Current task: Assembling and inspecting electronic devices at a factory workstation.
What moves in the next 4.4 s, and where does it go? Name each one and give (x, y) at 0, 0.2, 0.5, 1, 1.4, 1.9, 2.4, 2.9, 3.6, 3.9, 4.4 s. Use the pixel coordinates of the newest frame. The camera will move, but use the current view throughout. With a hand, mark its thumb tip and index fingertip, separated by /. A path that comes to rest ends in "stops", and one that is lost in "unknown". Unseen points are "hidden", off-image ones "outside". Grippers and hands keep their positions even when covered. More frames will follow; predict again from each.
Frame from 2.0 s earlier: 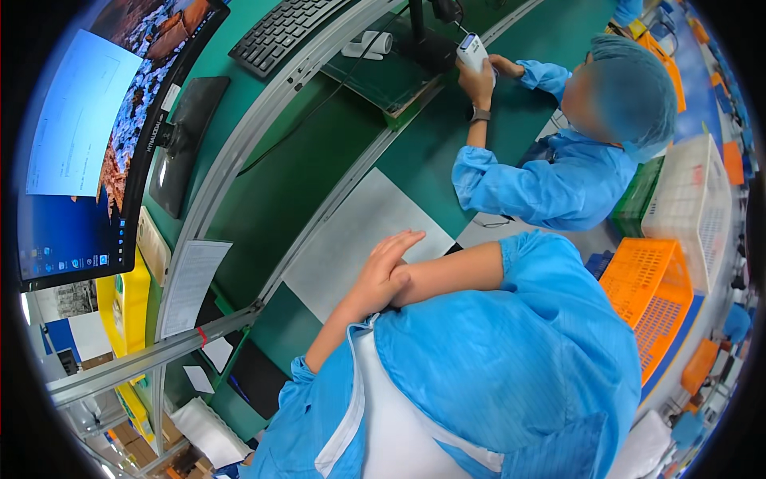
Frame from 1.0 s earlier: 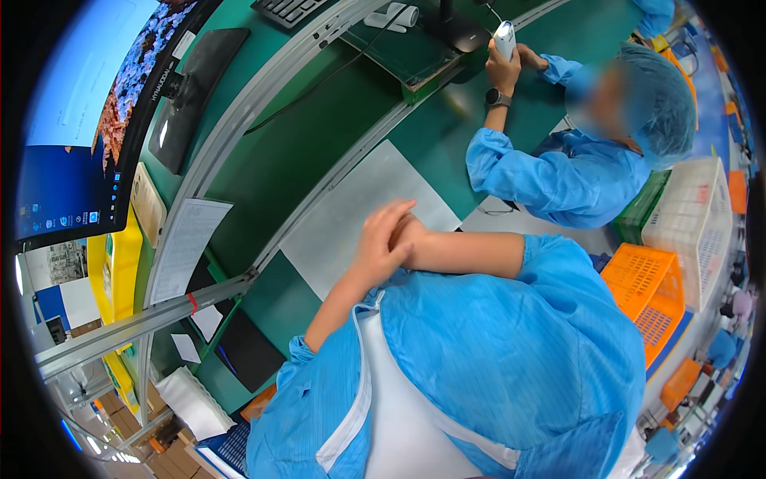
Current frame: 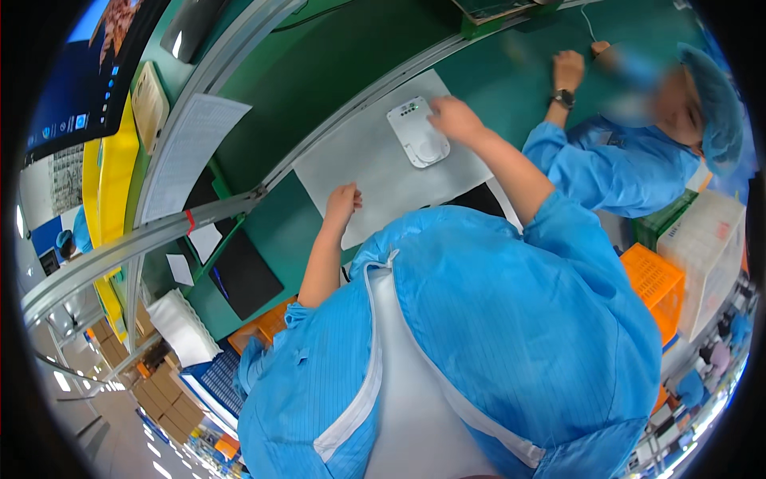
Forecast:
white handheld electronic device: (418, 132) (417, 134) (415, 136) (416, 133) (415, 133) (413, 128) (413, 128) (413, 129) (414, 130) (418, 131) (399, 160)
left hand: (357, 184)/(360, 188) (341, 214)/(347, 220) (343, 224)/(349, 229) (345, 225)/(351, 234) (343, 227)/(351, 236) (342, 228)/(352, 237) (341, 228)/(352, 236) (342, 228)/(353, 236) (342, 229)/(353, 237) (361, 184)/(367, 195) (354, 187)/(371, 181)
right hand: (431, 119)/(434, 109) (416, 113)/(430, 108) stops

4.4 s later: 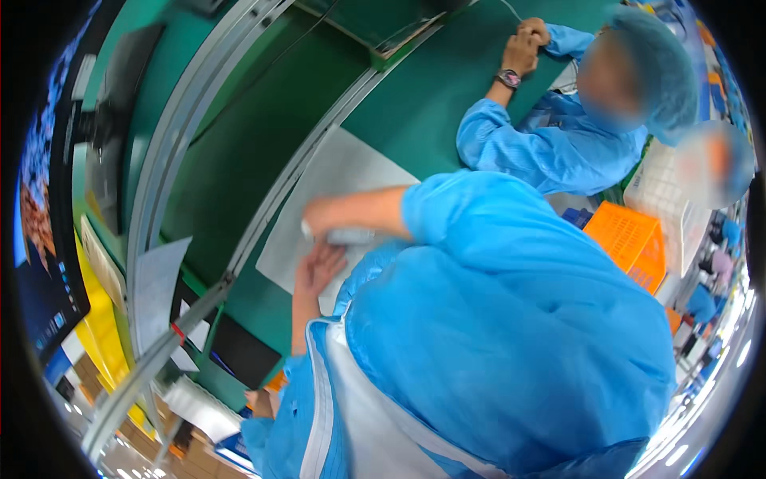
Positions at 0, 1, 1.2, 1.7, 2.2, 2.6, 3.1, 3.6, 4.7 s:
white handheld electronic device: (343, 236) (369, 165) (328, 233) (271, 283) (237, 345) (242, 343) stops
left hand: (313, 254)/(326, 242) (319, 256)/(321, 246) (335, 259)/(309, 237) (293, 285)/(264, 283) (251, 338)/(240, 356) (253, 334)/(243, 346) (275, 297)/(272, 298) (284, 280)/(277, 284) (299, 276)/(295, 271)
right hand: (323, 245)/(322, 233) (371, 159)/(378, 141) (327, 221)/(327, 205) (294, 259)/(291, 213) (387, 210)/(384, 177) (410, 215)/(402, 186) (421, 213)/(414, 186) (429, 205)/(426, 176) (433, 190)/(432, 178)

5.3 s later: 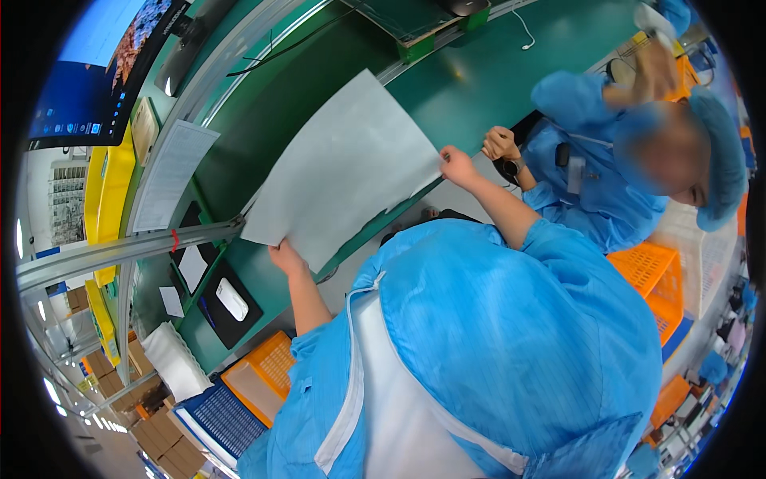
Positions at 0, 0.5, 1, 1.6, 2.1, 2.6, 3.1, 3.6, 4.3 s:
white foam sheet: (343, 170) (350, 157) (365, 159) (355, 179) (348, 172) (356, 185) (358, 191) (358, 187) (350, 178)
left hand: (285, 234)/(280, 229) (284, 224)/(276, 218) (285, 232)/(278, 227) (308, 234)/(303, 227) (305, 241)/(299, 234) (304, 235)/(300, 232) (327, 252)/(315, 265) (343, 252)/(345, 256) (282, 243)/(282, 240)
right hand: (444, 165)/(442, 158) (447, 157)/(449, 151) (439, 156)/(443, 132) (441, 175)/(436, 162) (447, 172)/(447, 150) (444, 185)/(451, 177) (454, 178)/(452, 161) (465, 176)/(451, 168) (452, 181)/(442, 178)

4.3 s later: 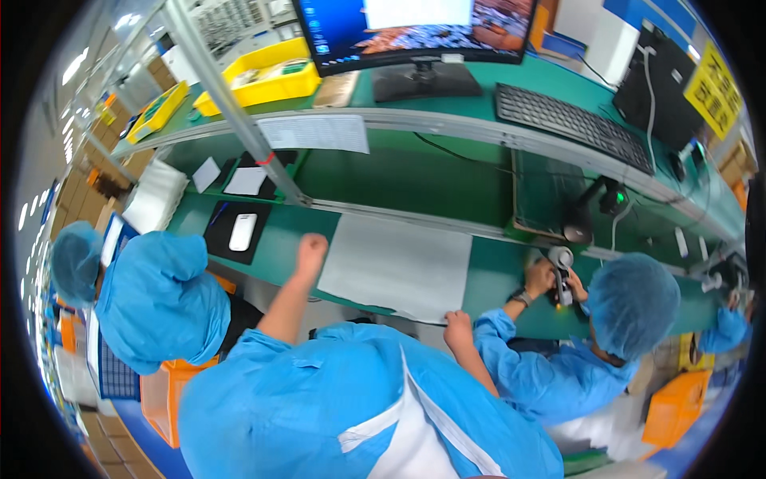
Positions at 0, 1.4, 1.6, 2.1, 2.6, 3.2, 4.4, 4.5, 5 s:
left hand: (323, 244)/(324, 242) (357, 98)/(342, 73) (354, 101)/(341, 78) (355, 99)/(342, 93) stops
right hand: (452, 326)/(448, 319) (438, 334)/(463, 323) (435, 332)/(454, 321) (420, 333)/(438, 318) (413, 336)/(431, 315) (410, 335)/(430, 312) unknown

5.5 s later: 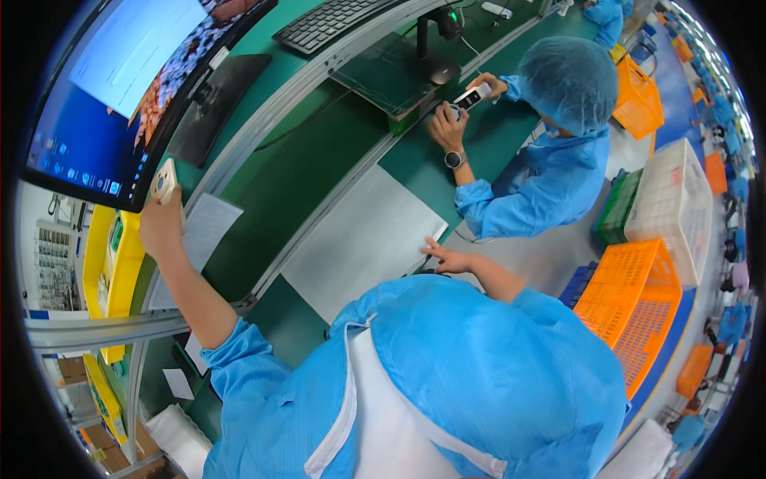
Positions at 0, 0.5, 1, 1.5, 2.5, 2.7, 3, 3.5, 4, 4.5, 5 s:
left hand: (177, 188)/(162, 202) (168, 200)/(157, 208) (388, 294)/(372, 276) (387, 289)/(377, 279) (381, 282)/(376, 275) stops
right hand: (441, 272)/(422, 248) (447, 268)/(422, 253) (440, 263)/(425, 256) (422, 264)/(422, 266) (416, 264)/(417, 262) (418, 265)/(419, 263) (418, 265)/(418, 262) (426, 271)/(426, 265) (432, 268)/(426, 261) stops

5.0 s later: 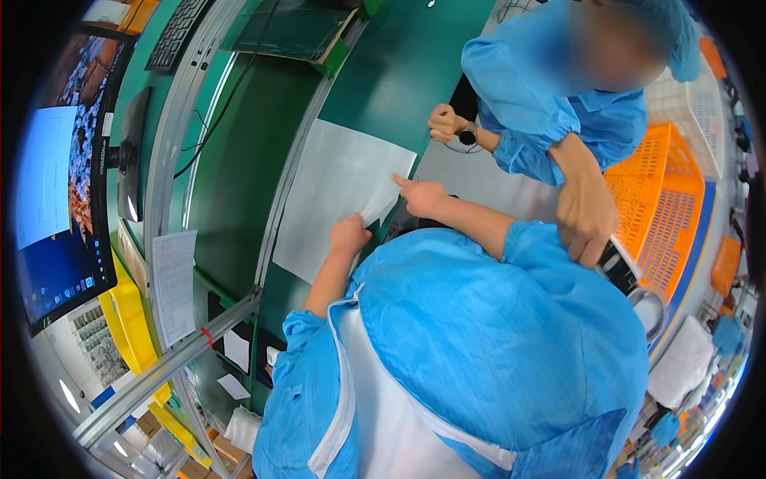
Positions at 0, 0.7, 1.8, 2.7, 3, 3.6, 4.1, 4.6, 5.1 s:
right hand: (414, 204)/(410, 202) (413, 205)/(400, 191) (412, 202)/(396, 178) (410, 203)/(399, 188) (411, 204)/(399, 187) (410, 202)/(402, 191) (410, 204)/(397, 181) stops

